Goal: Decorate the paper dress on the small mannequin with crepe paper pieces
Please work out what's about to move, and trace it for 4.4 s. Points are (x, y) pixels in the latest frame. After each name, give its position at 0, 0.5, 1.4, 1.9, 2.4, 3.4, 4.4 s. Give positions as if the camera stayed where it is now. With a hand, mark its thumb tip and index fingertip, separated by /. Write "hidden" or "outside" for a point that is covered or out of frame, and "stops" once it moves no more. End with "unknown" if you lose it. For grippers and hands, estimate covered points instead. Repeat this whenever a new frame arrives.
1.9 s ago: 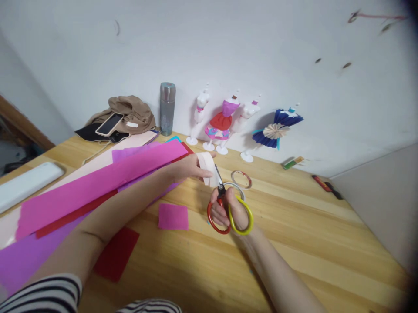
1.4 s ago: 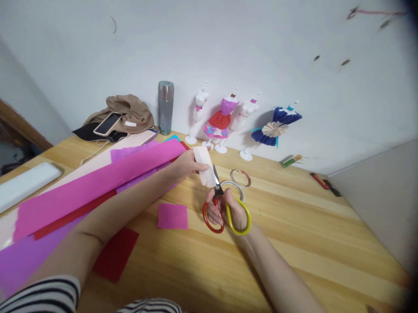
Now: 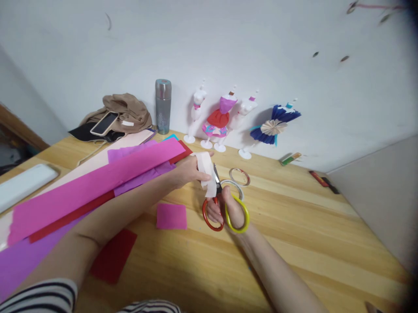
left hand: (212, 180)/(213, 154) (213, 177)/(216, 158) (215, 178)/(214, 158) (214, 177)/(214, 156) (215, 181)/(217, 159) (214, 172)/(212, 165) (215, 176)/(214, 169)
right hand: (227, 184)/(217, 212) (226, 186)/(208, 200) (227, 187)/(210, 203) (228, 187)/(210, 200) (227, 186)/(208, 198) (225, 188)/(205, 200) (225, 188)/(207, 202)

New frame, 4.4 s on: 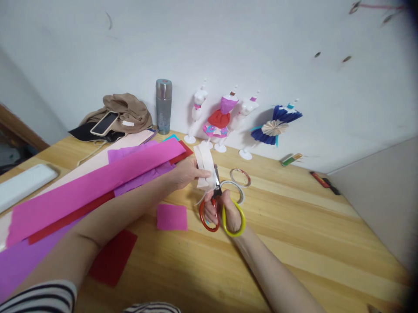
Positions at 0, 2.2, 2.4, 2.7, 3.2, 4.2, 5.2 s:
left hand: (216, 177)/(214, 169) (214, 183)/(213, 181) (213, 185)/(211, 183) (214, 183)/(214, 178) (216, 172)/(212, 174) (216, 175)/(211, 171) unknown
right hand: (226, 189)/(208, 203) (225, 190)/(207, 200) (224, 189)/(209, 201) (226, 189)/(213, 209) (224, 189)/(207, 200) stops

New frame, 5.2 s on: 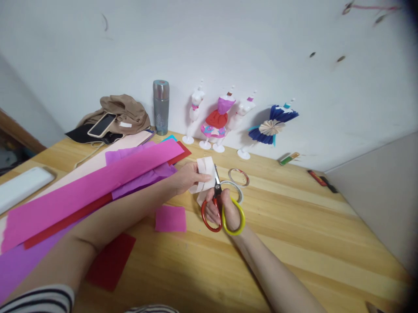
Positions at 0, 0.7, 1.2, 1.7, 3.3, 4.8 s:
scissors with red and yellow handles: (217, 190) (217, 188) (217, 188) (218, 188) (191, 215) (200, 224)
small mannequin in purple and red paper dress: (216, 119) (216, 119) (216, 119) (216, 119) (216, 119) (224, 187)
pale pink crepe paper strip: hidden (206, 176) (205, 177) (195, 171) (170, 141) hidden
right hand: (226, 188)/(207, 199) (225, 187)/(206, 197) (225, 187)/(207, 197) (216, 192)/(209, 202) (198, 208)/(194, 196) (192, 215)/(199, 233)

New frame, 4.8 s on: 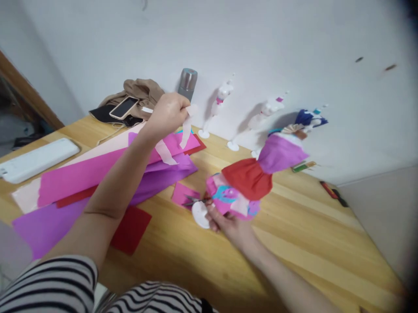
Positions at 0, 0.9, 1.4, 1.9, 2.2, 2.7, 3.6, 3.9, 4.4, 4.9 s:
small mannequin in purple and red paper dress: (249, 178) (251, 179) (234, 163) (265, 159) stops
pale pink crepe paper strip: hidden (194, 136) (202, 130) (254, 186) (255, 191) (245, 185) (262, 189) (269, 189) (274, 190) (261, 182)
pale pink crepe paper strip: hidden (165, 156) (178, 146) stops
right hand: (208, 202)/(212, 219) (223, 192)/(222, 189) (212, 179)/(213, 179) (226, 226)/(245, 174) (248, 194)/(245, 200) (267, 192)/(266, 196) (284, 197)/(272, 195) (294, 195)/(280, 187) (331, 198)/(288, 192) (295, 184)/(280, 180)

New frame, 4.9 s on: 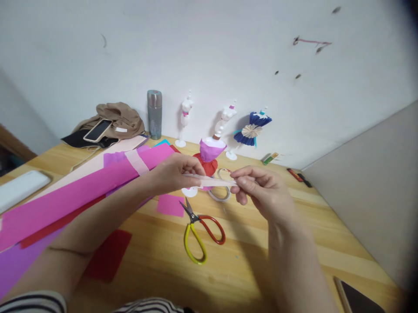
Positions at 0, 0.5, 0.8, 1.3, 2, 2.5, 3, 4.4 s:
pale pink crepe paper strip: (216, 182) (215, 179) (211, 181) (204, 184) (214, 183) (217, 183) (216, 181) (219, 178)
left hand: (201, 183)/(203, 181) (205, 177)/(204, 174) (215, 181)/(208, 181) (214, 202)/(210, 191) (211, 188)/(202, 188) (204, 178)/(202, 181) (204, 178)/(200, 185) (193, 171)/(196, 177)
right hand: (235, 179)/(231, 177) (238, 177)/(235, 173) (215, 191)/(219, 188) (214, 185)/(220, 192) (219, 187)/(220, 190) (225, 188)/(228, 194) (226, 184)/(230, 184) (240, 179)/(235, 178)

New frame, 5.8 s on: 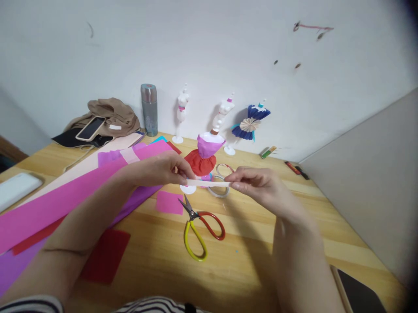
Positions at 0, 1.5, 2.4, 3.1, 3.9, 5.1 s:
left hand: (189, 184)/(196, 186) (193, 191)/(188, 190) (209, 186)/(198, 193) (203, 185)/(186, 191) (190, 175)/(177, 180) (195, 188)/(185, 190)
right hand: (226, 184)/(226, 184) (226, 190)/(225, 191) (210, 182)/(216, 187) (220, 178)/(226, 187) (222, 185)/(231, 190) (225, 181)/(222, 178)

